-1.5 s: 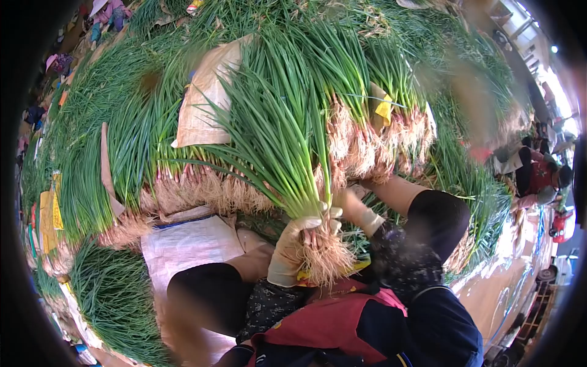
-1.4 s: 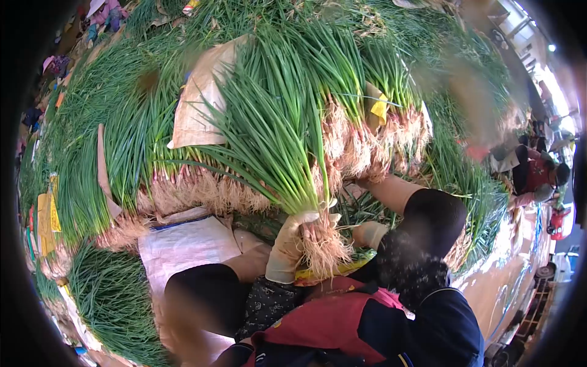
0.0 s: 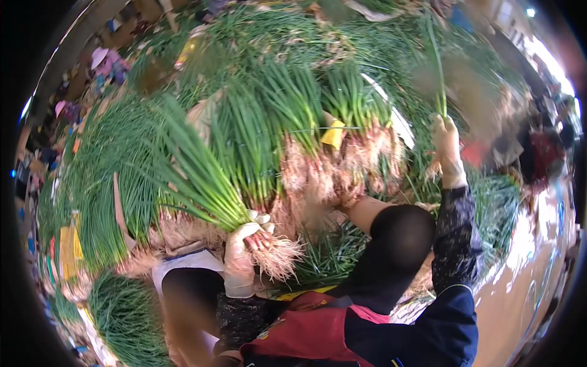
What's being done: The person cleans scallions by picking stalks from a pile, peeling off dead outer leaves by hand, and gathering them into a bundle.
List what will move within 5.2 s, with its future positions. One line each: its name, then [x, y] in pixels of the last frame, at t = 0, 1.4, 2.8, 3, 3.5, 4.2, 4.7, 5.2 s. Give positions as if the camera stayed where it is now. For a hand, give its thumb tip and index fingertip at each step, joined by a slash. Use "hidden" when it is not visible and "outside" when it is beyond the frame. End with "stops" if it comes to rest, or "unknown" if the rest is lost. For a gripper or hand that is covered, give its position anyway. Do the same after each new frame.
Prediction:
bundle of scallions: [213, 193] [232, 202] [222, 196] [218, 193] [238, 201] [231, 195] [237, 200] [217, 201]
left hand: [248, 221]/[257, 216] [250, 223]/[259, 226] [237, 224]/[247, 213] [236, 221]/[243, 207] [259, 229]/[266, 230] [250, 219]/[260, 215] [256, 226]/[265, 230] [232, 235]/[239, 222]
right hand: [437, 116]/[432, 119] [252, 196]/[250, 200] [274, 213]/[280, 216] [294, 136]/[305, 138] [285, 195]/[286, 192] [269, 193]/[272, 193] [256, 196]/[258, 197] [293, 222]/[295, 218]

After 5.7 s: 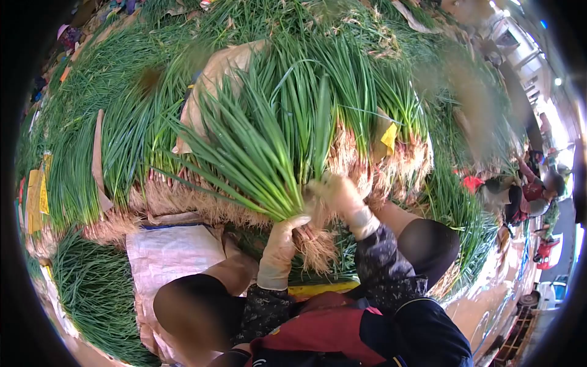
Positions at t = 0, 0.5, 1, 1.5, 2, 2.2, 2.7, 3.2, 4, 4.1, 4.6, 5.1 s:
bundle of scallions: [275, 183] [285, 189] [264, 174] [268, 185] [276, 192] [274, 192] [263, 191] [265, 187] [271, 183] [274, 181] [281, 184] [287, 180]
left hand: [306, 215]/[313, 213] [309, 227]/[315, 234] [288, 219]/[302, 203] [296, 215]/[303, 223] [303, 227]/[310, 232] [302, 233]/[306, 240] [287, 228]/[302, 211] [292, 219]/[301, 206] [296, 218]/[303, 207] [299, 218]/[305, 205] [306, 213]/[316, 212] [306, 222]/[313, 221]
right hand: [317, 180]/[323, 179] [328, 190]/[331, 185] [330, 115]/[337, 116] [340, 171]/[332, 166] [307, 207]/[316, 210] [313, 217]/[315, 219] [323, 158]/[332, 156] [319, 159]/[329, 151] [415, 171]/[418, 171] [369, 151]/[374, 156] [323, 184]/[324, 186] [314, 194]/[321, 195]

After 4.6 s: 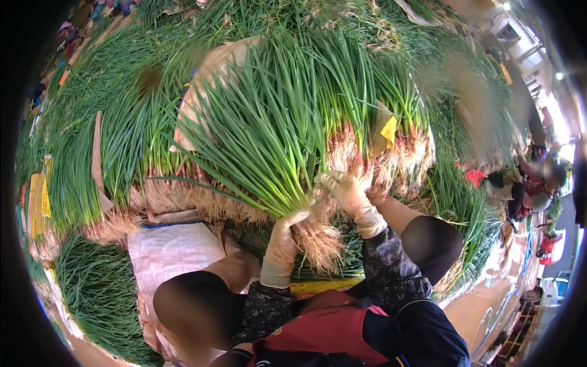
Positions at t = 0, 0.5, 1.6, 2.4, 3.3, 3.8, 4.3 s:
bundle of scallions: [277, 180] [282, 176] [273, 178] [281, 181] [281, 178] [289, 184] [281, 175]
left hand: [303, 209]/[313, 208] [302, 218]/[310, 217] [288, 218]/[304, 202] [304, 222]/[311, 224] [302, 210]/[312, 212] [308, 224]/[322, 216] [300, 207]/[311, 197]
right hand: [320, 179]/[321, 181] [312, 190]/[319, 190] [372, 156]/[380, 163] [307, 181]/[303, 183] [314, 186]/[308, 188] [324, 170]/[317, 181] [353, 170]/[360, 171]

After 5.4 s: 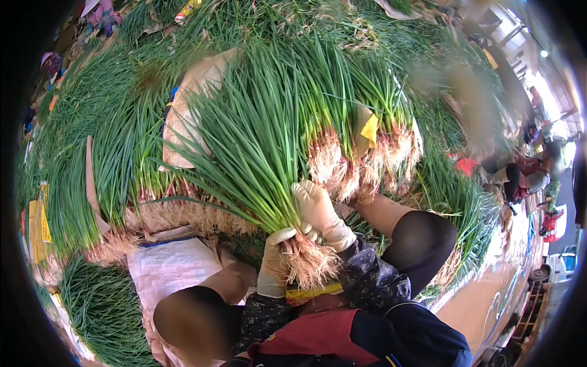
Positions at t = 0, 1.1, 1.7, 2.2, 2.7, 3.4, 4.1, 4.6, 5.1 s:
bundle of scallions: [270, 191] [262, 191] [248, 180] [261, 194] [244, 198] [259, 192] [260, 201] stops
left hand: [288, 228]/[299, 232] [287, 240]/[300, 229] [275, 220]/[285, 201] [284, 226]/[295, 225] [260, 236]/[277, 212] [279, 220]/[292, 225] [275, 241]/[289, 218] [272, 237]/[284, 218] [262, 242]/[281, 224]
right hand: [295, 190]/[293, 184] [292, 175]/[286, 173] [316, 141]/[323, 144] [294, 191]/[295, 192] [330, 221]/[339, 221] [313, 186]/[309, 187] [299, 184]/[283, 187] [304, 176]/[305, 184] [295, 221]/[292, 192]

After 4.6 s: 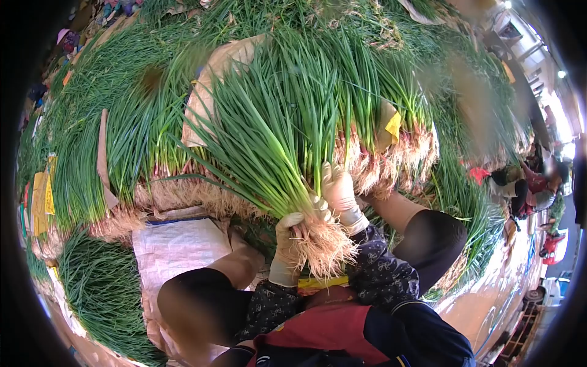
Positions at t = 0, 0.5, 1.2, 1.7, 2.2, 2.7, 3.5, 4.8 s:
left hand: [295, 220]/[309, 201] [285, 223]/[305, 207] [285, 224]/[302, 210] [286, 217]/[303, 190] [299, 219]/[309, 203] [280, 222]/[301, 198] [302, 218]/[311, 223] [306, 221]/[317, 217]
right hand: [329, 163]/[329, 171] [319, 206]/[319, 176] [332, 181]/[338, 192] [347, 175]/[352, 178] [333, 176]/[323, 183] [360, 211]/[367, 214] [323, 166]/[313, 165] [328, 172]/[327, 171]

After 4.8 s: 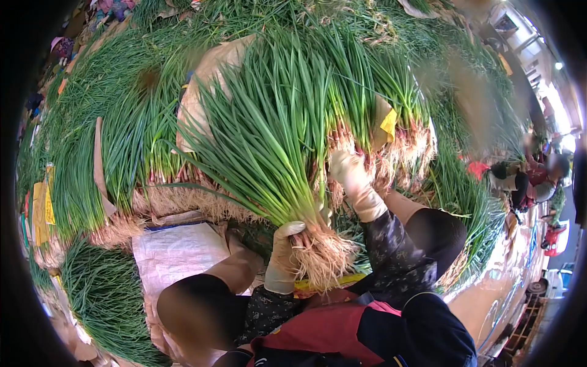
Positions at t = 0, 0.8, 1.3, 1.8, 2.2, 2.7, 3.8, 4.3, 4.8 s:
bundle of scallions: [286, 187] [251, 181] [256, 179] [233, 188] [232, 190] [253, 199] [244, 193] [263, 197] [258, 200]
left hand: [300, 226]/[311, 222] [268, 223]/[288, 197] [275, 214]/[291, 194] [257, 219]/[274, 207] [257, 220]/[273, 207] [267, 235]/[281, 218] [265, 227]/[274, 216] [276, 232]/[291, 225] [273, 235]/[292, 211]
right hand: [322, 175]/[320, 174] [407, 111]/[415, 104] [347, 130]/[343, 132] [458, 174]/[460, 171] [294, 178]/[294, 180] [299, 188]/[288, 186] [302, 184]/[306, 186] [297, 189]/[294, 191] [334, 191]/[334, 189]

